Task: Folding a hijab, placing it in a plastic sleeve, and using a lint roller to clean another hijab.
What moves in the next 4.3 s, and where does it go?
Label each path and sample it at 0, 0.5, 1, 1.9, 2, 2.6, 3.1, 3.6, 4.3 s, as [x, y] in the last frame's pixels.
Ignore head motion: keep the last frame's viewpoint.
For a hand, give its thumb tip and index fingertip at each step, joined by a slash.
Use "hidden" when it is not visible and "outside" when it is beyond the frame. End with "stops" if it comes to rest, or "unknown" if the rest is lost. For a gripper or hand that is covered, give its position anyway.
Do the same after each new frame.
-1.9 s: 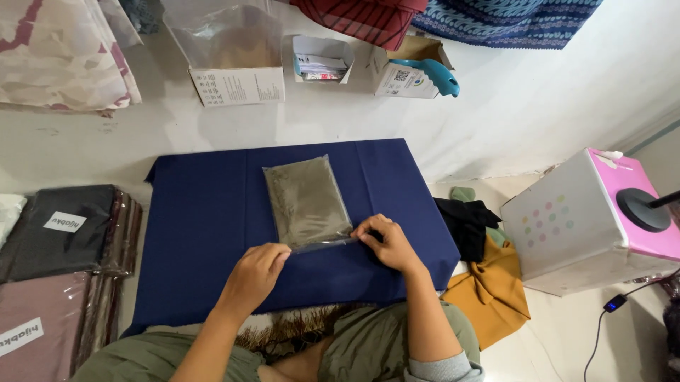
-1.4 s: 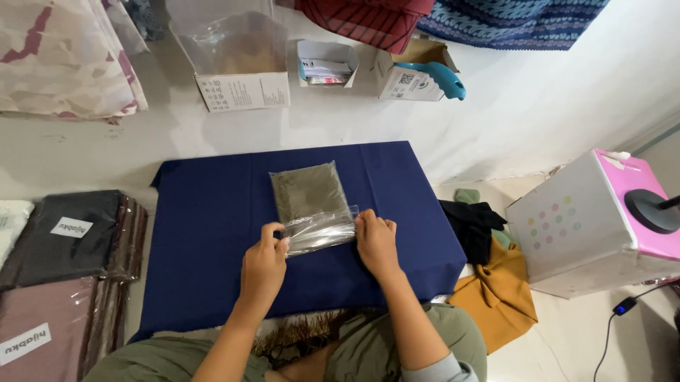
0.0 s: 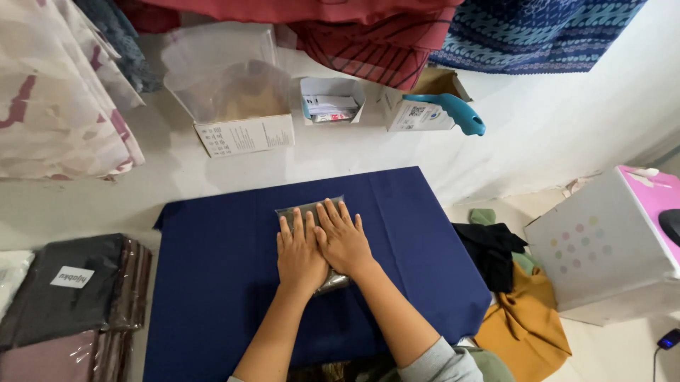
olive hijab in clear plastic sleeve: [317, 244] [315, 246] [315, 246] [313, 248] [314, 245] [318, 246] [323, 244] [337, 275] [325, 283]
left hand: [319, 240]/[310, 214] [318, 240]/[310, 214] [317, 239]/[310, 215] [315, 238]/[309, 214] [314, 237]/[309, 214] [321, 296]/[320, 267] [326, 297]/[319, 264] [309, 283]/[309, 268] [320, 265]/[308, 237]
right hand: [317, 230]/[320, 208] [318, 231]/[319, 208] [319, 232]/[319, 210] [314, 230]/[317, 209] [312, 229]/[318, 210] [337, 257]/[336, 225] [348, 285]/[344, 256] [365, 298]/[369, 262] [326, 260]/[335, 231]

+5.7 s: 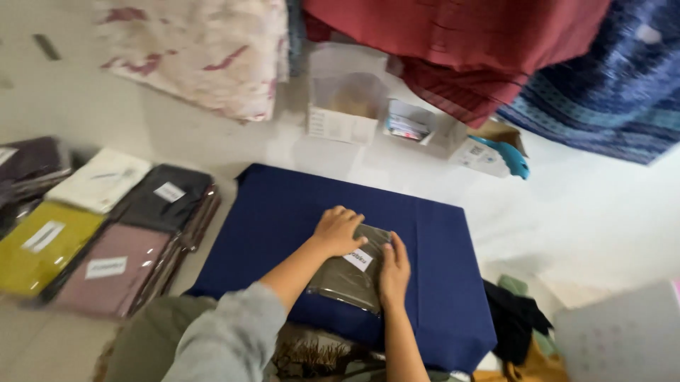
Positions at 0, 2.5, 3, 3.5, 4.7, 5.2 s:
black hijab: [512, 318] [512, 318] [512, 318] [509, 316] outside [353, 325]
right hand: [387, 247]/[391, 232] [527, 285]/[528, 276] [496, 347]/[509, 342] [512, 335]/[509, 337] outside [620, 287]/[615, 287]

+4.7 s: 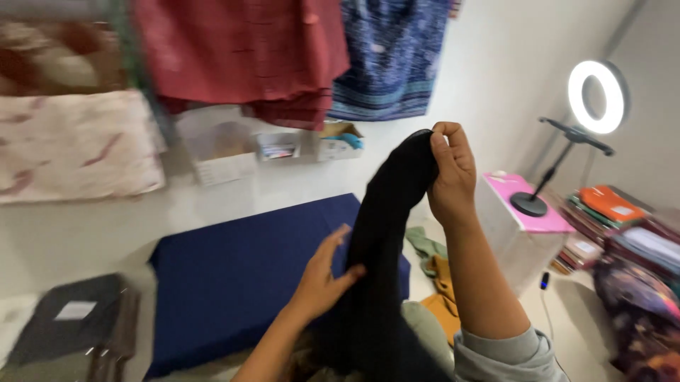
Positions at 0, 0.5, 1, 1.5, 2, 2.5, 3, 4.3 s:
black hijab: [380, 255] [287, 301] [274, 277] [253, 273] [256, 267] [196, 197] [259, 303] [283, 296]
left hand: [359, 268]/[351, 236] [218, 247]/[203, 244] [174, 251]/[164, 237] [75, 215]/[86, 189] [89, 185]/[82, 162] outside [126, 175]/[124, 167] [97, 237]/[113, 230]
right hand: [437, 136]/[432, 136] [396, 170]/[395, 171] [391, 185]/[388, 187] [355, 235]/[351, 232] [375, 236]/[372, 228] [411, 231]/[393, 218] [260, 208]/[260, 185] [385, 204]/[386, 203]

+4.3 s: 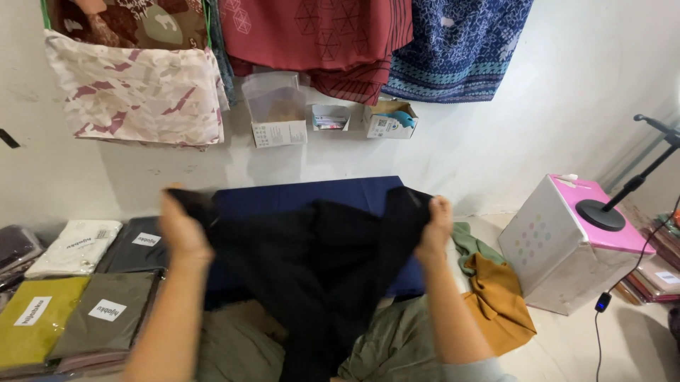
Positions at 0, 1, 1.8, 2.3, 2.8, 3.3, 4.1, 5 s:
black hijab: [317, 271] [336, 297] [325, 243] [310, 259] [316, 255] [316, 282] [311, 269] [305, 221]
right hand: [435, 200]/[436, 199] [398, 172]/[394, 151] [360, 232]/[366, 235] [392, 237]/[397, 242] [388, 215]/[392, 213] [419, 244]/[421, 239] [517, 179]/[535, 172] [383, 179]/[388, 173]

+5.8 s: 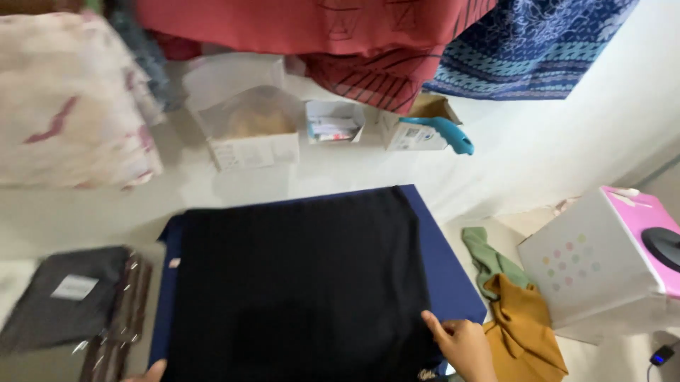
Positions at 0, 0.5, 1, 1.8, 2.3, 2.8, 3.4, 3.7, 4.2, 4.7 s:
black hijab: [303, 292] [299, 328] [310, 341] [307, 321] [306, 300] [311, 275] [304, 286] stops
blue lint roller: [445, 131] [445, 131] [445, 131] [445, 131] [445, 131] [445, 131] [445, 131] [432, 120] [296, 311] [168, 235]
left hand: [164, 361]/[141, 349] outside outside outside [228, 313]/[212, 287] [237, 252]/[227, 228] [177, 235]/[163, 219] [150, 290]/[148, 273] [129, 306]/[138, 288] [114, 301]/[129, 282]
right hand: [427, 315]/[442, 345] [420, 325]/[429, 339] [464, 332]/[471, 314] [462, 325]/[464, 314] [391, 271]/[397, 249] [369, 231]/[367, 215] [453, 184]/[457, 179] [439, 129]/[451, 112] [338, 344]/[327, 315] [185, 258]/[181, 237]

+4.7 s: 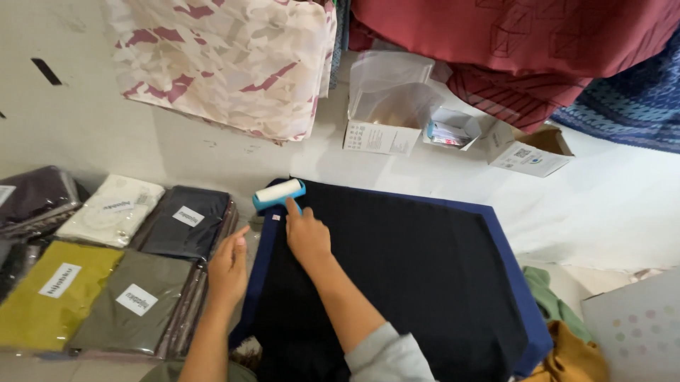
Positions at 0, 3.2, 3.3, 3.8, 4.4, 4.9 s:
blue lint roller: [282, 197] [449, 350] [466, 357] [451, 218] [503, 299] [487, 239]
left hand: [241, 240]/[250, 228] [298, 282]/[293, 255] [297, 284]/[291, 258] [298, 284]/[291, 261] [295, 285]/[288, 260] [297, 278]/[291, 256]
right hand: [291, 221]/[291, 202] outside/[480, 372] outside [452, 243]/[462, 225] [510, 345]/[524, 319] [492, 273]/[503, 253]

